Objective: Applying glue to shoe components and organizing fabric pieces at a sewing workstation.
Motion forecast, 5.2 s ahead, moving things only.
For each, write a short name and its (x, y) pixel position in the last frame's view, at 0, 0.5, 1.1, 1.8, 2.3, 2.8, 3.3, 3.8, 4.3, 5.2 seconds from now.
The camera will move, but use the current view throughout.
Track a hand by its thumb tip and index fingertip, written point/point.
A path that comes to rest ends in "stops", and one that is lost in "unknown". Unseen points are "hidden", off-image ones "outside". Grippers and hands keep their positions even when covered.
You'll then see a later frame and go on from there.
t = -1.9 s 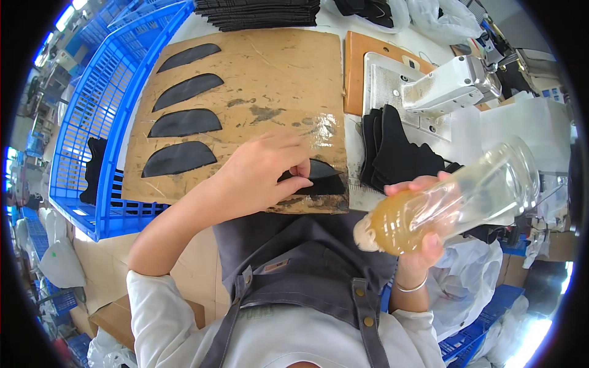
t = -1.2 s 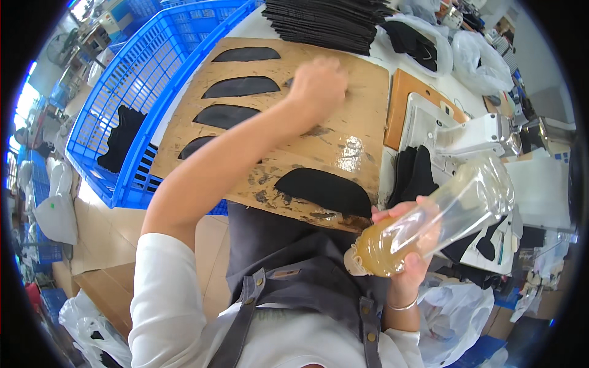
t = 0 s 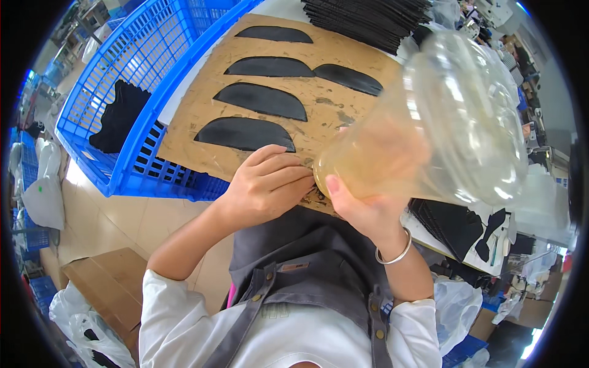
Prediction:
clear plastic glue bottle: (419, 143) (452, 184) (424, 165) (515, 278) (518, 275) (515, 269) (517, 264) (519, 260) stops
black half-moon fabric piece: (349, 182) (349, 182) (349, 182) (349, 182) (362, 190) (360, 186) (356, 178) (338, 118) (452, 189) (459, 233)
left hand: (299, 189)/(306, 183) (299, 187)/(309, 179) (302, 190)/(310, 181) (338, 209)/(355, 180) (352, 211)/(376, 174) (350, 205)/(370, 174) (358, 184)/(356, 173) (342, 128)/(325, 122) (477, 199)/(469, 182) (449, 227)/(448, 213)
right hand: (329, 193)/(378, 127) (388, 202)/(427, 162) (336, 193)/(366, 142) (486, 271)/(511, 263) (519, 276)/(524, 265) (517, 265)/(519, 262) (511, 255)/(517, 244) (365, 223)/(374, 207) (433, 228)/(443, 213) (475, 253)/(477, 247)

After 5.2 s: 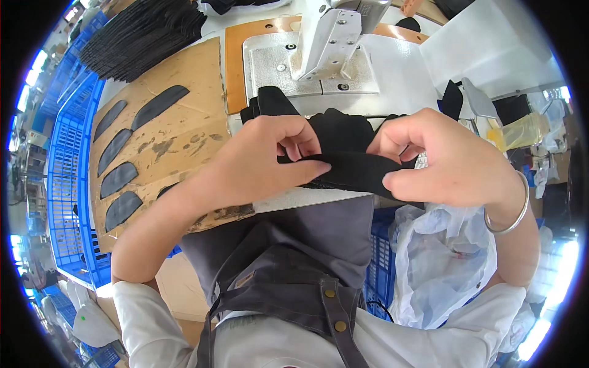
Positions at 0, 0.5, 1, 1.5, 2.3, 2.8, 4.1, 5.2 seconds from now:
black half-moon fabric piece: (352, 170) (348, 167) (347, 164) (346, 166) (347, 166) (342, 167) (335, 167) (355, 172)
left hand: (323, 174)/(312, 155) (322, 163)/(299, 158) (319, 166)/(300, 147) (318, 169)/(302, 148) (316, 169)/(303, 146) (304, 157)/(289, 140) (300, 155)/(286, 147) (325, 227)/(345, 166)
right hand: (395, 186)/(404, 172) (380, 182)/(398, 175) (383, 181)/(398, 174) (387, 184)/(397, 174) (386, 186)/(397, 173) (388, 185)/(399, 173) (385, 182)/(396, 171) (379, 180)/(391, 172)

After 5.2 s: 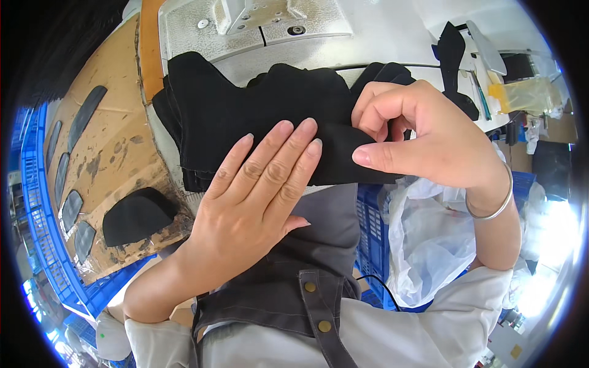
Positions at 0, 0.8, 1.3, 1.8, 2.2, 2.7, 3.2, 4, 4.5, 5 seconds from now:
black half-moon fabric piece: (327, 154) (322, 154) (317, 156) (337, 152) (338, 150) (329, 157) (329, 157) (305, 151) (46, 77) (150, 23)
black scalloped shoe upper: (290, 112) (290, 112) (290, 112) (290, 112) (290, 112) (290, 112) (290, 112) (289, 120) hidden (146, 15)
right hand: (363, 163)/(381, 148) (360, 161)/(379, 152) (369, 157)/(365, 96) (400, 124)/(386, 77) (395, 122)/(383, 75) (478, 115)/(493, 87) (377, 174)/(416, 116) (459, 105)/(463, 100) (462, 102)/(464, 100) (467, 99)/(470, 100)

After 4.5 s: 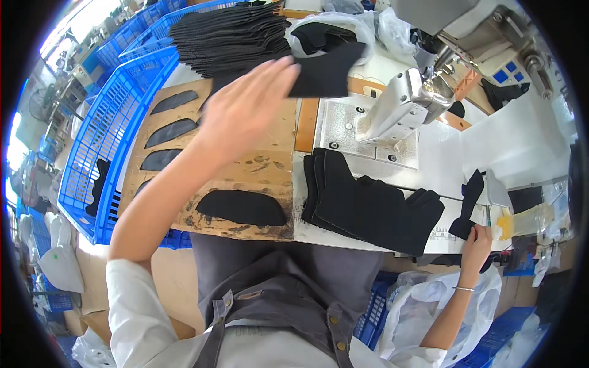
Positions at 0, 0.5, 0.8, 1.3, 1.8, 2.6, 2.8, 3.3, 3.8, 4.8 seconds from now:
black half-moon fabric piece: (220, 111) (220, 111) (247, 109) (258, 114) (316, 202) (372, 226) (372, 228) (369, 228) (378, 233) (381, 225)
black half-moon fabric piece: (285, 86) (321, 101) (321, 102) (321, 102) (321, 102) (321, 102) (321, 102) hidden hidden hidden
black scalloped shoe upper: (293, 76) (324, 93) (288, 99) stops
left hand: (273, 100)/(294, 71) (292, 111)/(293, 95) (244, 117)/(240, 98) (261, 119)/(268, 107) (287, 204)/(317, 172) (351, 215)/(337, 204) (348, 221)/(336, 207) (343, 216)/(334, 204) (353, 225)/(345, 211) (354, 220)/(342, 211)
right hand: (474, 229)/(475, 228) (479, 228)/(482, 229) (490, 231)/(493, 222) (459, 236)/(447, 221) (351, 221)/(342, 218) (394, 246)/(404, 218) (393, 249)/(405, 219) (390, 254)/(404, 222) (399, 255)/(412, 225) (404, 242)/(415, 210)

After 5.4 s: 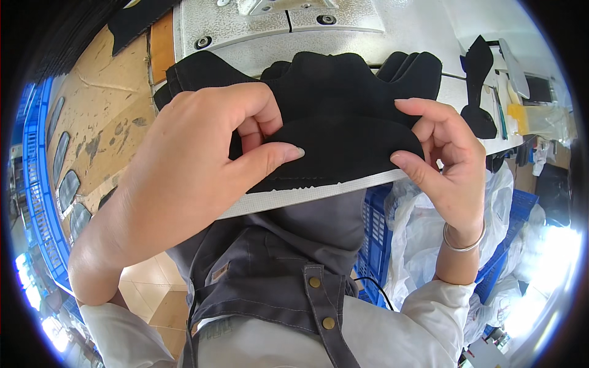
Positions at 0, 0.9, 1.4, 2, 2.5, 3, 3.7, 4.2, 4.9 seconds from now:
black half-moon fabric piece: (342, 147) (342, 147) (332, 149) (330, 150) (334, 148) (357, 146) (348, 144) (344, 143) (366, 150)
left hand: (282, 153)/(255, 144) (285, 152)/(261, 141) (273, 151)/(243, 150) (275, 155)/(245, 149) (236, 169)/(259, 119) (340, 206)/(351, 120) (323, 203)/(363, 131) (317, 200)/(364, 129) (350, 205)/(415, 147)

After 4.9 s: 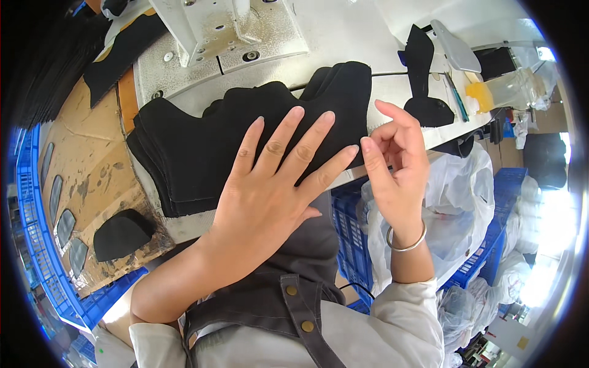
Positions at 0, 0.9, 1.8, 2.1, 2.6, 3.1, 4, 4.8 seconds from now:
black half-moon fabric piece: (308, 164) (299, 189) (136, 53) (136, 53) (136, 53) (136, 53) hidden hidden
black half-moon fabric piece: (55, 198) (55, 198) (55, 198) (61, 188) (87, 191) (265, 192) (281, 166) (261, 176)
black scalloped shoe upper: (267, 136) (282, 164) (110, 60) stops
left hand: (306, 216)/(352, 152) (271, 198)/(261, 122) (74, 159)/(71, 152) (65, 184)/(61, 179) (33, 193)/(54, 177) (255, 224)/(246, 168) (261, 184)/(222, 169) (222, 191)/(196, 186)
right hand: (367, 142)/(379, 105) (407, 179)/(436, 111) (309, 152)/(305, 133) (309, 156)/(304, 135) (194, 269)/(175, 182) (293, 205)/(292, 176) (300, 179)/(294, 144) (297, 187)/(298, 141)

